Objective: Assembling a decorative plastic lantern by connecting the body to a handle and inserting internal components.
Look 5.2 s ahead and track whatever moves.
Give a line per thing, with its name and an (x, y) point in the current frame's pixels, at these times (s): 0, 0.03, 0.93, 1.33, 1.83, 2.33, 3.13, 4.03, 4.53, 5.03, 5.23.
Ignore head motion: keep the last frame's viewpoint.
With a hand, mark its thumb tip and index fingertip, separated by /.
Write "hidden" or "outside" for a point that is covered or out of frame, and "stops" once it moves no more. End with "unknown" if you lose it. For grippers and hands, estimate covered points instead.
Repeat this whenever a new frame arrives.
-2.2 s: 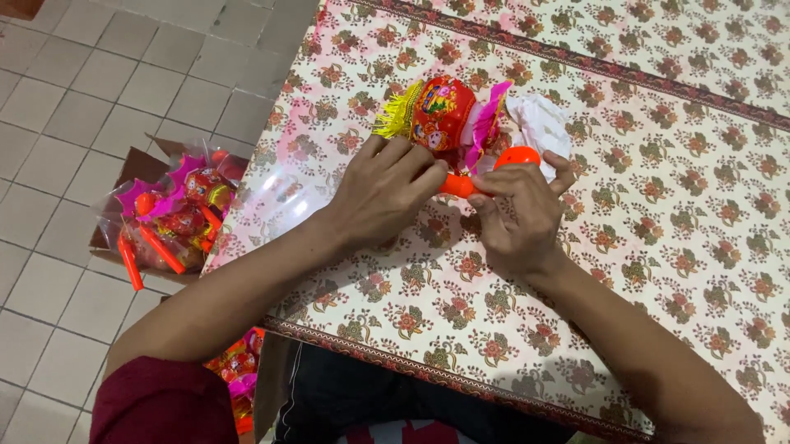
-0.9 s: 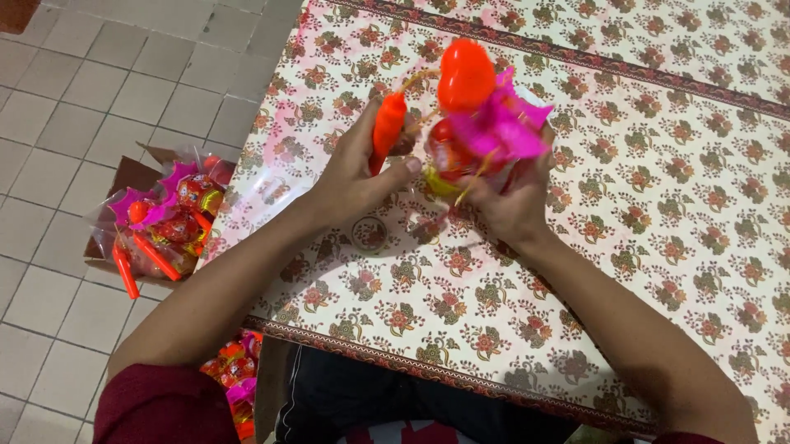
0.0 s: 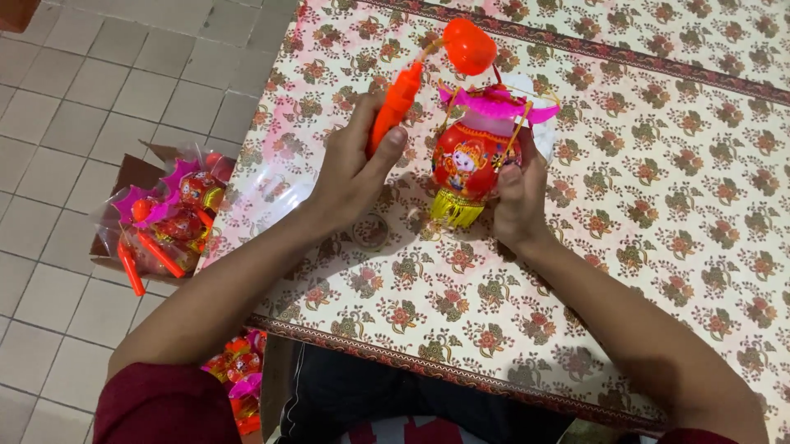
red lantern with pink roof: (472, 158) (472, 158) (470, 160) (469, 157) (449, 162) (427, 113) (453, 166) (422, 123) (432, 139) (461, 164) (465, 162)
orange tube handle: (393, 111) (393, 113) (382, 114) (397, 129) (397, 137) (359, 107) (393, 150) (357, 104) (374, 131) (404, 145) (406, 143)
white cloth: (536, 117) (536, 117) (536, 117) (536, 117) (536, 117) (489, 151) (484, 214) (487, 161) (480, 152) (558, 139) (544, 152)
left hand: (400, 131)/(406, 117) (401, 133)/(407, 122) (385, 126)/(395, 134) (415, 155)/(417, 137) (454, 205)/(417, 134) (393, 102)/(397, 107) (449, 210)/(411, 161) (412, 154)/(388, 104) (429, 171)/(398, 135) (450, 199)/(421, 156) (451, 205)/(429, 147)
right hand: (510, 161)/(478, 117) (512, 159)/(478, 116) (500, 177)/(497, 131) (494, 180)/(486, 138) (480, 180)/(473, 160) (508, 128)/(501, 110) (503, 185)/(484, 133) (484, 138)/(481, 132) (474, 155)/(477, 123) (596, 127)/(610, 121) (571, 131)/(587, 109)

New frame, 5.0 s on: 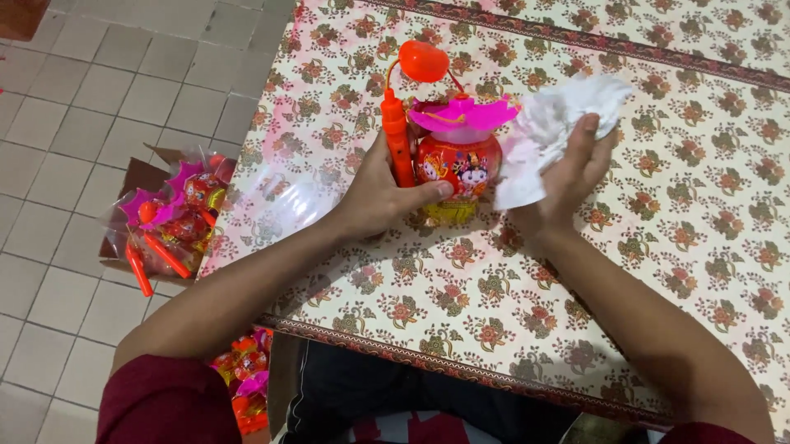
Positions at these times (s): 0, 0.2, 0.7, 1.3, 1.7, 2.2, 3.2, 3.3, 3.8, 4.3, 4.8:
red lantern with pink roof: (457, 160) (461, 158) (428, 128) (432, 147) (436, 135) (442, 145) (440, 132) (448, 131) (470, 181) (470, 164) (478, 170)
orange tube handle: (399, 143) (401, 141) (367, 127) (368, 121) (371, 119) (370, 122) (379, 124) (376, 122) (403, 165) (403, 151) (400, 153)
white cloth: (552, 133) (536, 147) (467, 187) (466, 215) (463, 203) (484, 195) (488, 188) (494, 188) (512, 229) (505, 228) (515, 230)
left hand: (446, 196)/(417, 153) (447, 202)/(425, 145) (420, 168)/(394, 126) (406, 162)/(396, 121) (421, 159)/(395, 123) (410, 171)/(395, 132) (421, 175)/(408, 114) (421, 187)/(407, 119) (435, 221)/(430, 146) (441, 219)/(427, 138) (452, 221)/(424, 155)
right hand: (591, 120)/(607, 114) (566, 125)/(582, 102) (480, 156)/(475, 144) (469, 189)/(478, 175) (447, 191)/(469, 178) (480, 166)/(484, 164) (492, 161)/(491, 142) (495, 164)/(498, 139) (495, 168)/(494, 117) (532, 176)/(520, 128) (508, 171)/(505, 126)

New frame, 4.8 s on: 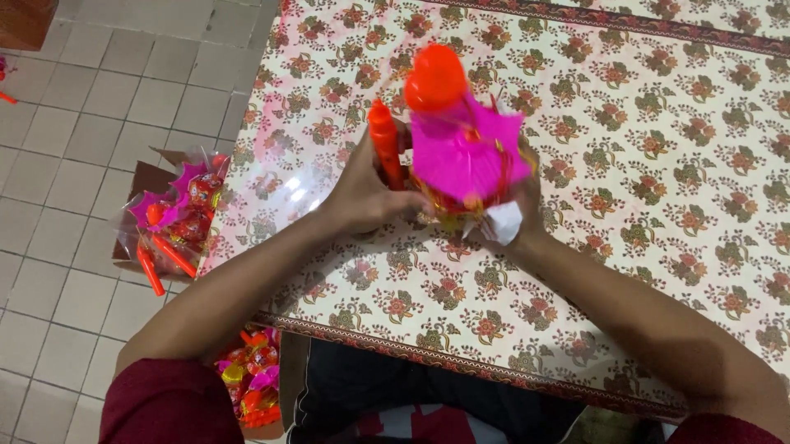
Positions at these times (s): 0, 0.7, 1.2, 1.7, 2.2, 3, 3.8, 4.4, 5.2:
red lantern with pink roof: (464, 160) (478, 145) (472, 157) (416, 116) (436, 147) (475, 118) (519, 107) stops
orange tube handle: (386, 146) (385, 138) (373, 138) (326, 93) (371, 116) (378, 125) (419, 176) (407, 170) (417, 172)
white cloth: (501, 222) (513, 214) (513, 207) (470, 194) (539, 180) stops
left hand: (441, 213)/(412, 146) (430, 184)/(411, 142) (431, 185)/(395, 150) (386, 132)/(365, 89) (406, 141)/(400, 106) (393, 131)/(386, 119) (422, 185)/(419, 164) (417, 191)/(416, 153) (423, 181)/(416, 169)
right hand: (500, 160)/(496, 113) (500, 127)/(489, 104) (470, 116)/(461, 97) (471, 128)/(462, 120) (485, 157)/(498, 72) (519, 116)/(552, 74) (422, 193)/(428, 158) (424, 188)/(431, 155) (430, 186)/(430, 166)

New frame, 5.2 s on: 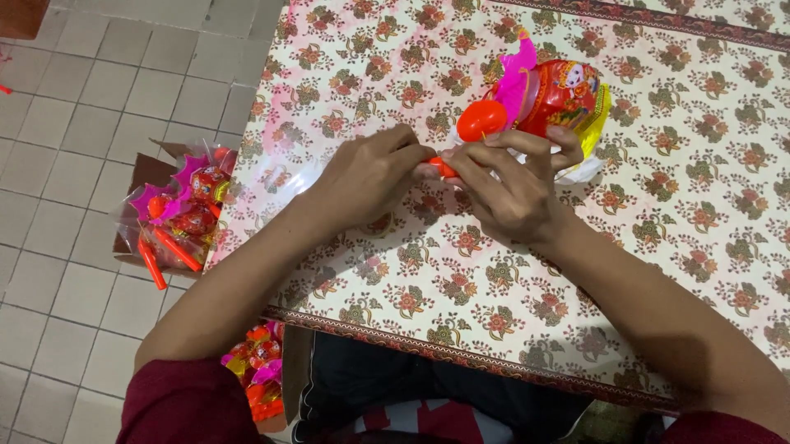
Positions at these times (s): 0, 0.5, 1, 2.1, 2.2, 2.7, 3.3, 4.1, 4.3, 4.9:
orange tube handle: (431, 165) (425, 175) (426, 171) (411, 153) (413, 161) (375, 100) (404, 162) (333, 73) (321, 67) (375, 103)
blue battery: hidden hidden hidden (435, 152) (437, 160) (425, 176) (377, 220) stops
blue battery: hidden hidden hidden hidden hidden hidden hidden (395, 189) (382, 205) (382, 210)
left hand: (436, 174)/(428, 163) (434, 168)/(429, 167) (431, 163)/(422, 178) (428, 158)/(431, 146) (430, 163)/(432, 152) (373, 97)/(384, 98) (412, 164)/(420, 154) (312, 77)/(344, 72) (294, 80)/(337, 67) (374, 103)/(382, 89)
right hand: (446, 180)/(445, 159) (439, 184)/(436, 163) (439, 178)/(436, 161) (438, 167)/(443, 143) (437, 171)/(443, 146) (447, 175)/(444, 173) (432, 165)/(419, 147) (413, 188)/(403, 179) (404, 205)/(390, 197) (451, 167)/(431, 138)

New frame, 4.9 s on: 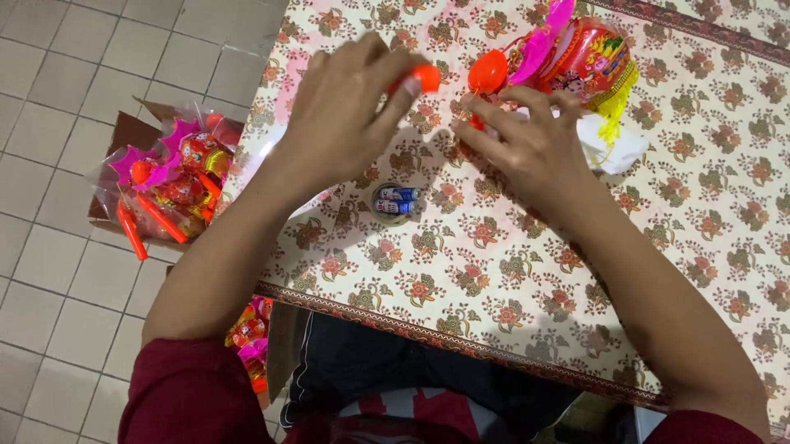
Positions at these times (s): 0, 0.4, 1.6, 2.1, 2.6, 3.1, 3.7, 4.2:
orange tube handle: (412, 80) (434, 133) (445, 143) (451, 138) (452, 137) (448, 134) (445, 135) (463, 147)
left hand: (414, 80)/(420, 66) (434, 147)/(443, 122) (447, 133)/(423, 160) (449, 151)/(430, 153) (453, 144)/(440, 141) (455, 142)/(437, 131) (464, 155)/(454, 117) (452, 134)/(442, 141)
right hand: (473, 156)/(458, 124) (472, 137)/(482, 112) (482, 147)/(482, 131) (483, 146)/(486, 128) (478, 152)/(481, 130) (483, 150)/(485, 127) (486, 151)/(490, 126) (485, 162)/(489, 137)

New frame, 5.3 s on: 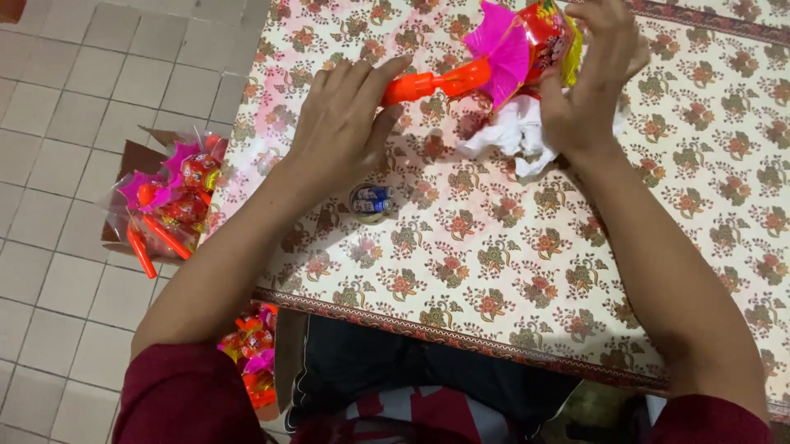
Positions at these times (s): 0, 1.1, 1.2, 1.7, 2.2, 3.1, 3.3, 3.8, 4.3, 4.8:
red lantern with pink roof: (538, 43) (456, 98) (452, 107) (356, 32) (400, 82) (436, 125) (442, 121) (453, 115) (466, 130) (469, 126)
orange tube handle: (397, 90) (360, 79) (365, 79) (295, 70) (334, 80) (367, 109) (373, 116) (377, 103) (385, 117) (390, 103)
white cloth: (518, 136) (518, 136) (518, 136) (464, 173) (472, 129) (486, 110) (481, 130) (496, 142) (485, 189) (486, 181)
left hand: (397, 107)/(403, 70) (425, 139)/(387, 39) (425, 130)/(388, 50) (325, 43)/(313, 37) (378, 87)/(357, 60) (430, 154)/(390, 120) (444, 163)/(399, 120) (446, 145)/(408, 95) (441, 169)/(404, 119) (440, 134)/(414, 93)
right hand: (551, 73)/(565, 9) (458, 119)/(487, 59) (467, 119)/(477, 71) (447, 160)/(448, 108) (482, 115)/(467, 97) (478, 128)/(481, 104) (467, 149)/(480, 102) (502, 128)/(492, 88) (507, 130)/(488, 82) (526, 104)/(513, 67)

